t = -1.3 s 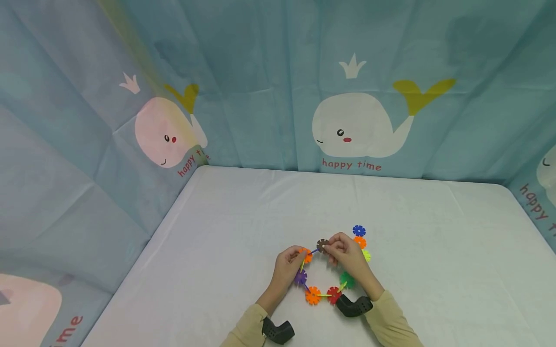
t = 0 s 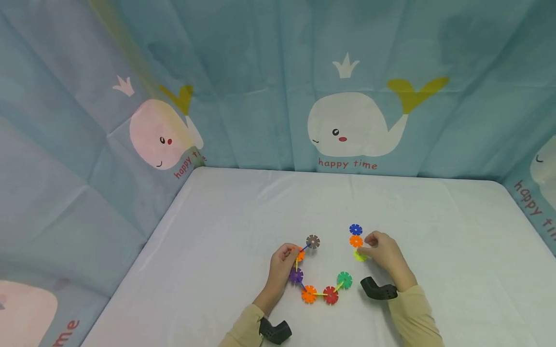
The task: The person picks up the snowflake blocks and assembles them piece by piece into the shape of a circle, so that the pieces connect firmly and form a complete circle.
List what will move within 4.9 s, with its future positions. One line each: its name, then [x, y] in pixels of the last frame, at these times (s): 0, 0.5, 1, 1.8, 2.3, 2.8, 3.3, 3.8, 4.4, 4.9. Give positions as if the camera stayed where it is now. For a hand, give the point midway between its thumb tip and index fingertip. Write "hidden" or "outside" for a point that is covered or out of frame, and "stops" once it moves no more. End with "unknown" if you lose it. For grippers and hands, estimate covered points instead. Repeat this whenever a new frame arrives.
multicolored snowflake block assembly: [309, 294] [310, 294] [310, 296] [309, 296] [311, 298] [311, 304] [308, 305] [312, 304] [317, 299] [319, 301]
brown snowflake block: [313, 241] [313, 243] [315, 244] [313, 244] [312, 247] [308, 252] [306, 253] [308, 248] [301, 242] [303, 244]
yellow snowflake block: [360, 255] [357, 260] [346, 243] [324, 246] [321, 249] [318, 253] [316, 253] [319, 247] [312, 237] [314, 240]
right hand: [359, 248] [353, 262] [337, 247] [320, 250] [318, 254] [313, 257] [310, 259] [336, 246] [344, 245] [341, 249]

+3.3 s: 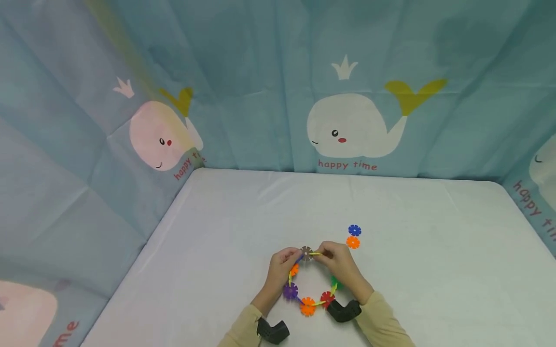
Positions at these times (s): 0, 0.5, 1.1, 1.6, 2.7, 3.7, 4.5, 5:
multicolored snowflake block assembly: [308, 306] [311, 305] [317, 300] [318, 302] stops
brown snowflake block: [306, 254] [308, 249] [300, 243] [303, 245] [306, 248] [306, 249] [309, 254] [305, 249]
yellow snowflake block: [315, 254] [315, 249] [310, 238] [312, 241] [315, 245] [316, 249] [319, 255] [314, 246]
orange snowflake block: [353, 242] [353, 242] [352, 243] [354, 246] [327, 245] [326, 251] [329, 257] [324, 243]
right hand: [310, 260] [336, 247] [344, 245] [340, 249] [322, 245] [319, 251] [320, 255] [325, 243]

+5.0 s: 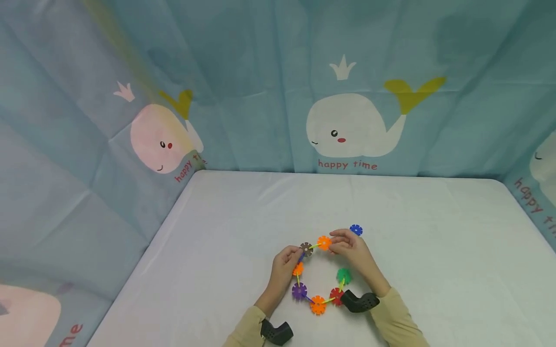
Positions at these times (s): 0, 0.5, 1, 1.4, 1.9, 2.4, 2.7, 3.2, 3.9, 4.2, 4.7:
multicolored snowflake block assembly: [318, 305] [318, 308] [328, 311] [328, 309] [337, 312] [335, 318] [331, 321] [332, 318] [339, 305] [340, 301] [343, 298]
brown snowflake block: [306, 249] [306, 252] [306, 255] [305, 251] [308, 257] [301, 275] [298, 277] [298, 273] stops
yellow snowflake block: [314, 246] [315, 248] [315, 251] [312, 246] [315, 251] [307, 262] stops
orange snowflake block: [324, 243] [324, 245] [323, 247] [320, 241] [322, 244] [313, 254] stops
blue snowflake block: [356, 229] [356, 229] [356, 229] [355, 239] [334, 245] [325, 252] stops
right hand: [325, 242] [325, 247] [351, 233] [353, 243] [329, 249] [319, 257] [315, 260] [339, 273] [335, 257] [332, 254] [331, 253]

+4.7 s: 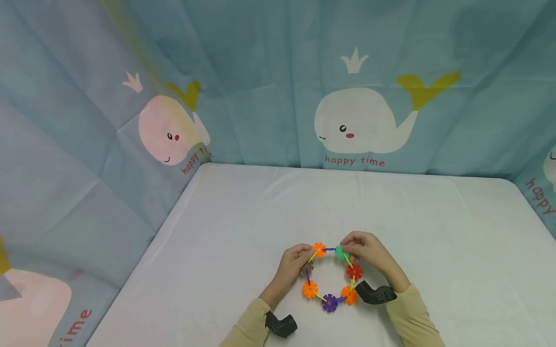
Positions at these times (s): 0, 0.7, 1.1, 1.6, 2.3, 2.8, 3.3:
multicolored snowflake block assembly: [349, 294] [351, 295] [352, 297] [347, 299] [343, 299] [341, 304] [342, 283]
brown snowflake block: [308, 267] [308, 269] [308, 271] [306, 269] [305, 269] [304, 270] [309, 243]
yellow snowflake block: [312, 257] [313, 258] [314, 260] [311, 259] [310, 258] [310, 260] [317, 238]
orange snowflake block: [319, 250] [320, 251] [321, 253] [318, 252] [316, 252] [316, 254] [326, 234]
blue snowflake block: [329, 249] [330, 251] [331, 253] [328, 251] [327, 252] [327, 256] [337, 238]
left hand: [311, 254] [311, 257] [312, 258] [310, 255] [308, 255] [309, 258] [299, 243]
right hand: [338, 250] [339, 250] [337, 253] [333, 252] [331, 255] [330, 254] [343, 239]

